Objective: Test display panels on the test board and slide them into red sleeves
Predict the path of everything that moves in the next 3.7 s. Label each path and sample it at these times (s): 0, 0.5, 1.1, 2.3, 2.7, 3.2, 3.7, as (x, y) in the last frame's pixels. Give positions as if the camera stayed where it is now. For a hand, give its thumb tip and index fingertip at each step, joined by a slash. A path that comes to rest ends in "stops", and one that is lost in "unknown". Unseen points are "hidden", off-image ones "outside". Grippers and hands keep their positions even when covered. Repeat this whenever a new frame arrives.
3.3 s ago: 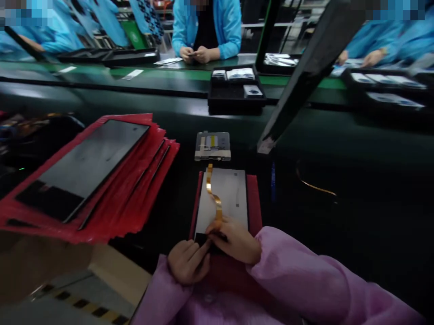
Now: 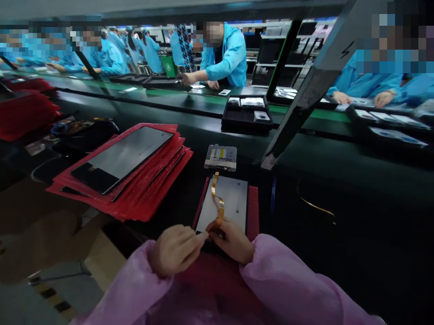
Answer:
left hand: (199, 238)/(206, 234) (205, 246)/(210, 237) (204, 245)/(209, 237) (204, 250)/(206, 242) (205, 249)/(205, 241) (202, 251)/(205, 243) (203, 252)/(204, 246)

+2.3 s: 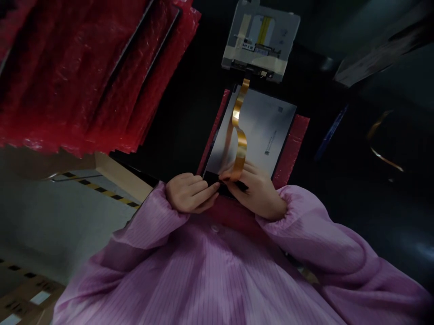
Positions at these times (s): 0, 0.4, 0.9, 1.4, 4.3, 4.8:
display panel with silver back: (252, 141) (252, 137) (252, 137) (253, 137) (244, 149) (260, 158)
gold flex cable: (239, 129) (232, 131) (242, 132) (236, 133) (232, 130) (246, 140)
right hand: (226, 178)/(222, 181) (225, 179)/(223, 183) (229, 175)/(220, 176) (228, 178)/(221, 178) (218, 179)/(211, 168) (268, 193)/(267, 172)

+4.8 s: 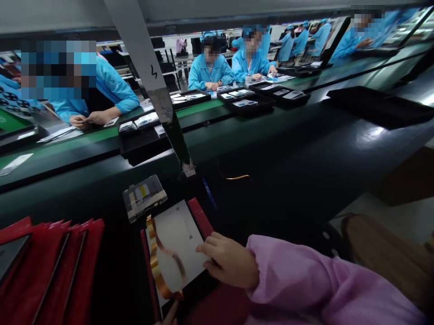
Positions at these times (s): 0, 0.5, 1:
right hand: (204, 268)/(194, 253) (214, 236)/(206, 217) (210, 266)/(205, 240)

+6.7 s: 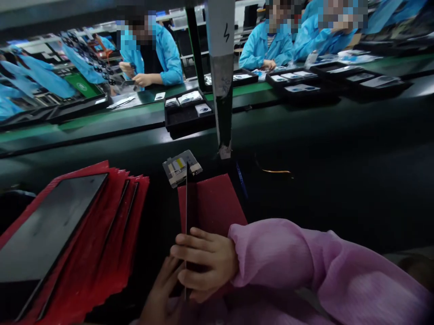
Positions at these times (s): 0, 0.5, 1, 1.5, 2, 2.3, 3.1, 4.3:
display panel with silver back: (186, 230) (195, 223) (195, 225) (192, 224) stops
left hand: (179, 287)/(185, 269) (160, 198)/(162, 190) (168, 180)/(170, 173) stops
right hand: (183, 301)/(180, 276) (195, 294)/(187, 271) (192, 295)/(187, 272) (194, 293)/(186, 271) (185, 286)/(182, 274) (182, 282)/(178, 273) (182, 281)/(175, 274) (184, 290)/(175, 276)

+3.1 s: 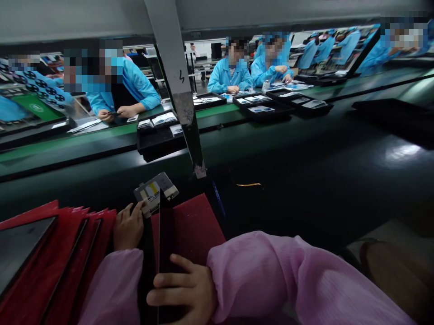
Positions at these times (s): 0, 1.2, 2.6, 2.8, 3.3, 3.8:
display panel with silver back: (163, 255) (165, 257) (164, 261) (164, 259) (163, 266) (162, 266)

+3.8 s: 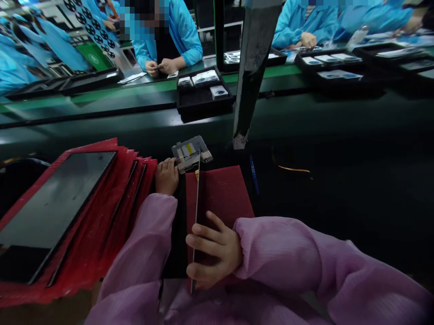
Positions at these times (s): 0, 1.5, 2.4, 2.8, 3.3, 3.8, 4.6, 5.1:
display panel with silver back: (198, 218) (197, 216) (197, 215) (198, 215) (198, 217) (197, 215) (196, 213) (195, 207)
left hand: (176, 166)/(176, 159) (175, 167)/(177, 159) (176, 167)/(178, 159) (176, 167)/(178, 159) (172, 157)/(167, 148) (177, 157)/(172, 144) unknown

